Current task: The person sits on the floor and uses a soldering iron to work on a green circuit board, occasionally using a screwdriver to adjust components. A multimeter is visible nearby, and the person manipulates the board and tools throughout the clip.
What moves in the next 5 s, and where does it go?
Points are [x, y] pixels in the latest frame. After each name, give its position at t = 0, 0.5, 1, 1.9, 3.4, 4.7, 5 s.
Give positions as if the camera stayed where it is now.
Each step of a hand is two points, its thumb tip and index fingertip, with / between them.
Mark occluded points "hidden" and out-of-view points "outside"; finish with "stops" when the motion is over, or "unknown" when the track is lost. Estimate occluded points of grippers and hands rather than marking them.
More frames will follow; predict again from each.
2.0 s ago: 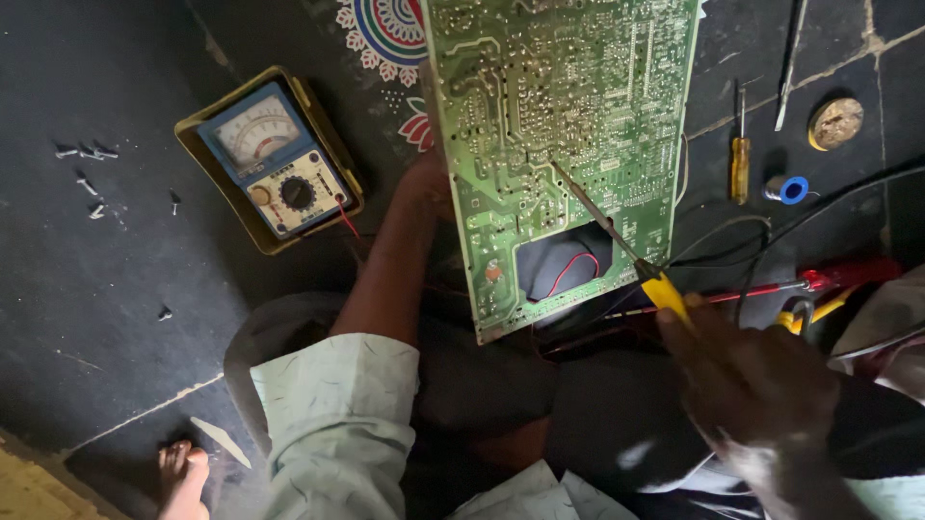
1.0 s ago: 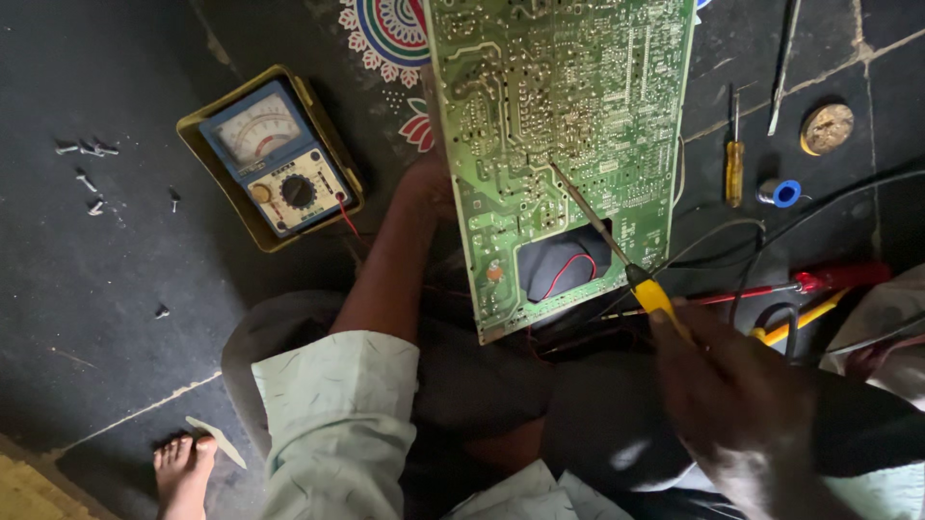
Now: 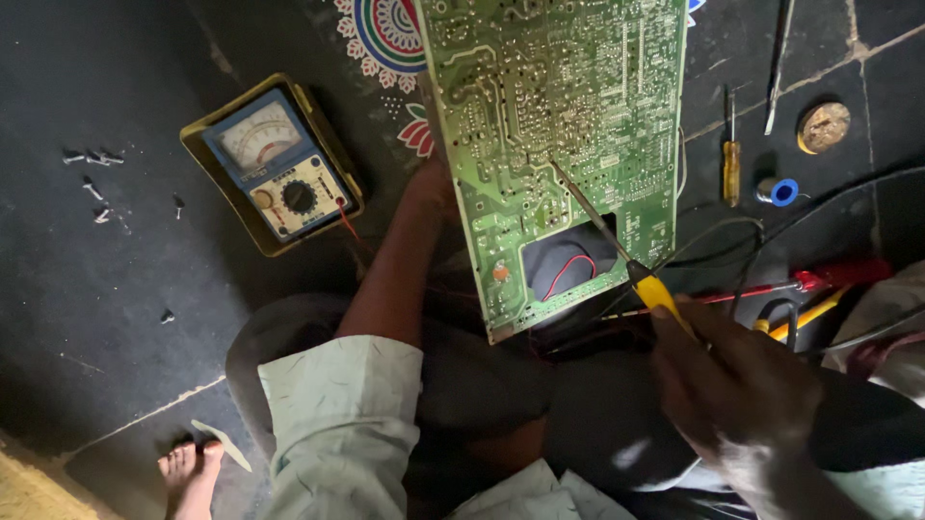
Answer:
yellow-handled soldering iron: [650, 289] [650, 289] [656, 282] [656, 280] [695, 248] [698, 238] [692, 241]
left hand: [459, 118]/[499, 135] [488, 131]/[511, 145] [489, 135]/[508, 140] [489, 143]/[501, 147] [490, 137]/[508, 141] [475, 137]/[496, 142] [483, 138]/[498, 147]
right hand: [656, 343]/[659, 310] [663, 340]/[665, 307] [670, 322]/[680, 299] [672, 316]/[686, 295] [739, 279]/[739, 249] [734, 268]/[736, 233] [719, 273]/[725, 239]

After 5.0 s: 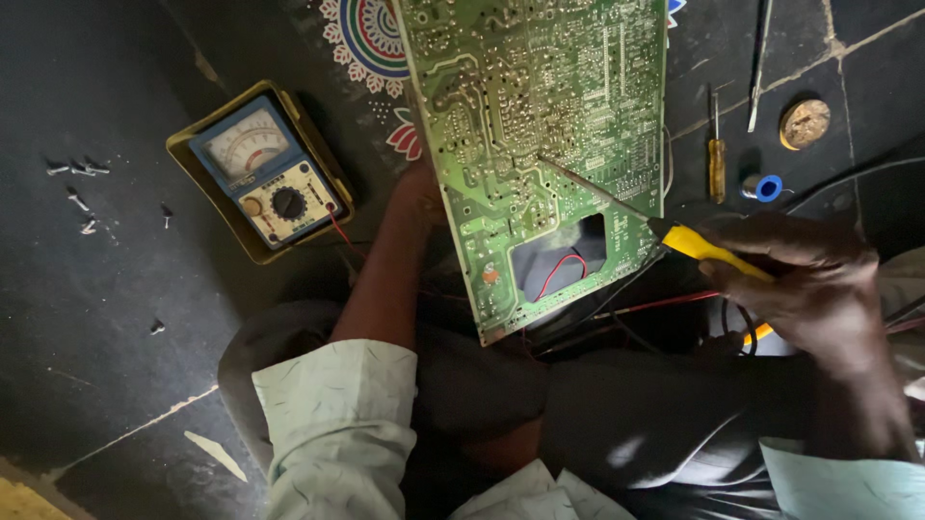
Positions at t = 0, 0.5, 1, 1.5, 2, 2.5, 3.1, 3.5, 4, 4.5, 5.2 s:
left hand: [472, 141]/[488, 149] [485, 161]/[499, 157] [478, 165]/[496, 152] [481, 154]/[494, 145] [480, 163]/[492, 148] [476, 184]/[492, 144] [477, 163]/[491, 149] [475, 161]/[486, 143] [475, 164]/[494, 143] [472, 179]/[495, 146] [474, 170]/[489, 138]
right hand: [708, 269]/[712, 235] [713, 262]/[715, 226] [718, 264]/[716, 239] [728, 263]/[728, 220] [707, 266]/[705, 226] [732, 257]/[722, 234] [712, 256]/[706, 227] [708, 263]/[705, 232] [703, 265]/[707, 227] [703, 264]/[709, 219] [711, 260]/[718, 223]

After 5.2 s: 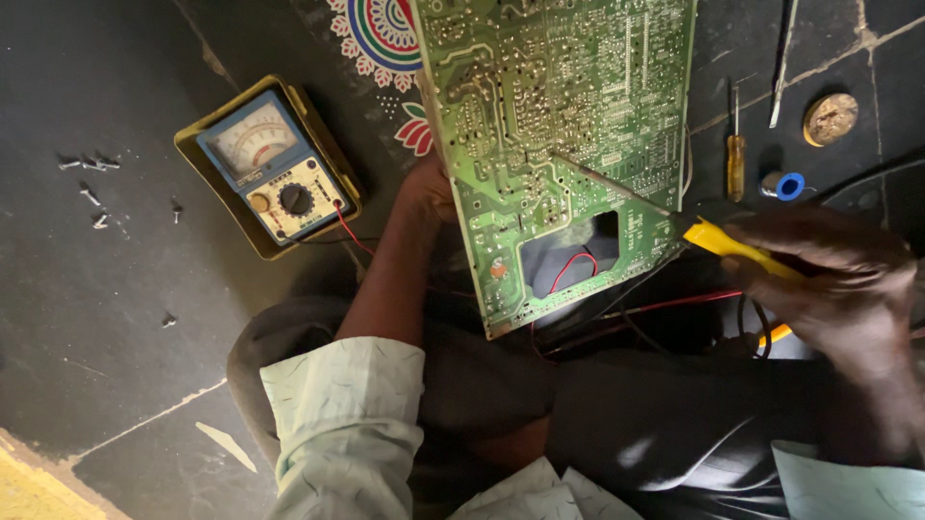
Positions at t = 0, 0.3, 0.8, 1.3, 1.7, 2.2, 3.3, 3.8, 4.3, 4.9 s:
yellow-handled soldering iron: [701, 234] [698, 233] [696, 239] [697, 239] [691, 237] [689, 238] [699, 231] [822, 171] [856, 158] [876, 145]
green circuit board: [559, 144] [559, 143] [557, 143] [559, 143] [556, 142] [555, 140] [558, 135] [539, 115] [536, 106] [556, 99]
left hand: [484, 165]/[499, 132] [487, 168]/[499, 138] [486, 165]/[500, 132] [486, 185]/[502, 136] [486, 173]/[499, 133] [488, 166]/[498, 135] [483, 140]/[496, 130] [422, 106]/[450, 94] [414, 120]/[423, 112] [383, 109]/[389, 106]
right hand: [727, 262]/[736, 224] [722, 263]/[731, 227] [716, 268]/[723, 239] [727, 265]/[731, 229] [738, 257]/[727, 230] [716, 269]/[719, 231] [727, 260]/[730, 221] [860, 226]/[868, 185] [882, 193]/[887, 174] [905, 200]/[916, 171]

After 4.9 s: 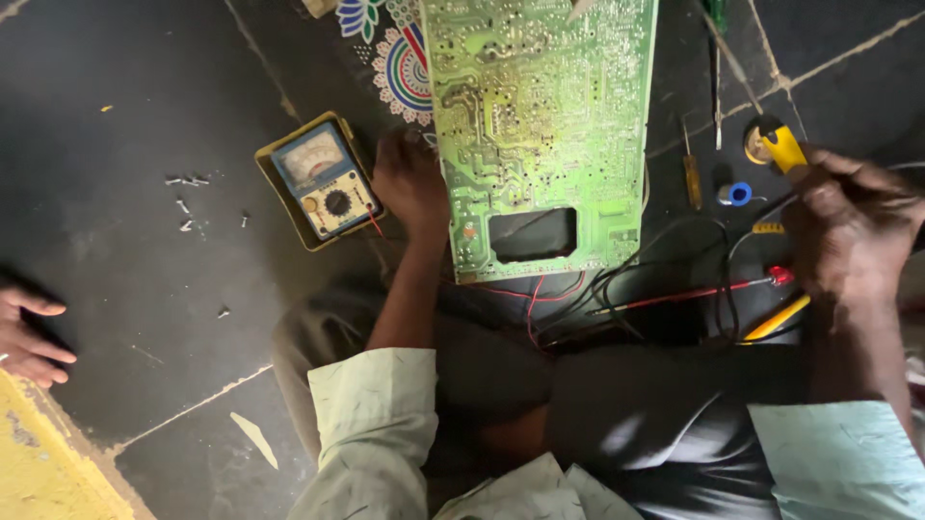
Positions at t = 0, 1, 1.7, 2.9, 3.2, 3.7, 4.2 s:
yellow-handled soldering iron: [782, 146] [823, 135] [876, 124] hidden hidden [887, 107] [856, 112]
tiny electronic component: hidden [571, 154] hidden hidden [316, 98] stops
left hand: [408, 135]/[413, 134] [557, 175]/[567, 141] [312, 100]/[309, 87] [550, 136]/[545, 121] [713, 175]/[729, 155] [476, 167]/[467, 127] [410, 118]/[387, 88]
right hand: [812, 185]/[815, 162] [839, 167]/[846, 162] [892, 182]/[885, 162] outside outside [914, 127]/[913, 122] [845, 110]/[861, 97]

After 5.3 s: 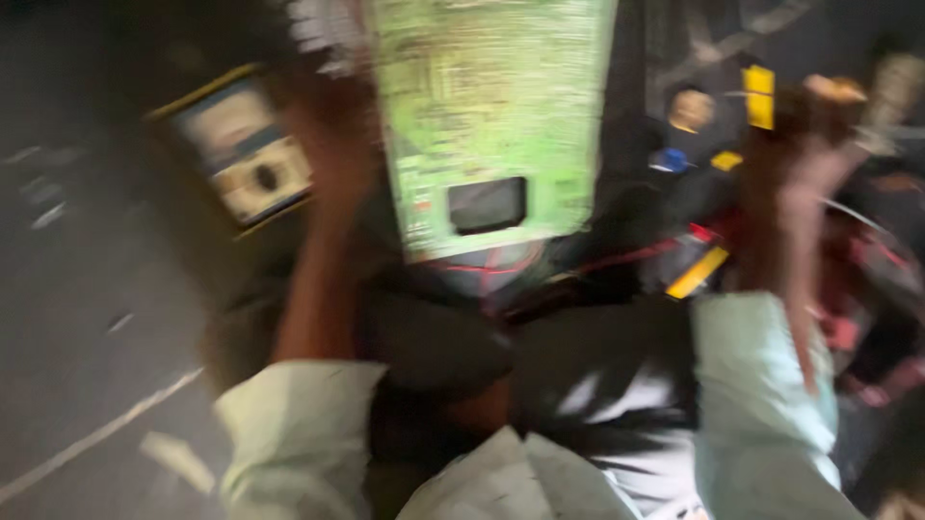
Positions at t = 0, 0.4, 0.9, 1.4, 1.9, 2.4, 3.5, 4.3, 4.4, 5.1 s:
green circuit board: [488, 94] [475, 84] [460, 87] [469, 95] [489, 97] [490, 103] stops
small amber-handled screwdriver: [824, 90] [763, 87] [762, 97] [733, 100] [760, 97] [579, 129] [536, 135] stops
left hand: [353, 76]/[337, 59] [349, 84]/[344, 70] [351, 85]/[347, 70] [349, 87]/[349, 74] [374, 75]/[352, 59] [376, 73]/[356, 66] stops
right hand: [818, 94]/[819, 95] [772, 78]/[758, 78] [728, 98]/[740, 99] [709, 96]/[725, 103] [736, 92]/[760, 80] [584, 129]/[598, 116] [535, 141]/[549, 129] [537, 140]/[547, 131] [536, 139]/[547, 131] [536, 133]/[538, 134]

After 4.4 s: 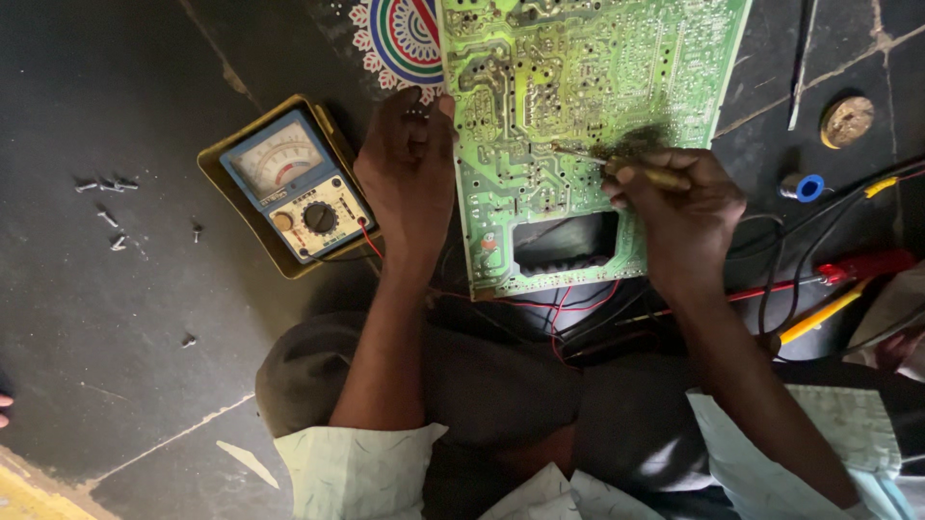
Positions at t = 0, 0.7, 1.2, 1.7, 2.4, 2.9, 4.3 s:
yellow-handled soldering iron: outside outside outside outside outside outside [765, 230]
green circuit board: [581, 124] [581, 124] [579, 125] [580, 124] [565, 119] [553, 110] [569, 122]
small amber-handled screwdriver: [627, 169] [628, 166] [623, 168] [627, 163] [785, 164] [756, 120] [756, 120]
left hand: [447, 106]/[422, 92] [446, 105]/[421, 91] [446, 106]/[425, 92] [446, 106]/[421, 93] [422, 99]/[409, 98] [413, 100]/[403, 90] [428, 104]/[424, 94]
right hand: [632, 170]/[648, 161] [634, 165]/[636, 165] [638, 159]/[627, 174] [644, 156]/[633, 173] [796, 121]/[804, 126] outside [809, 268]/[828, 255]

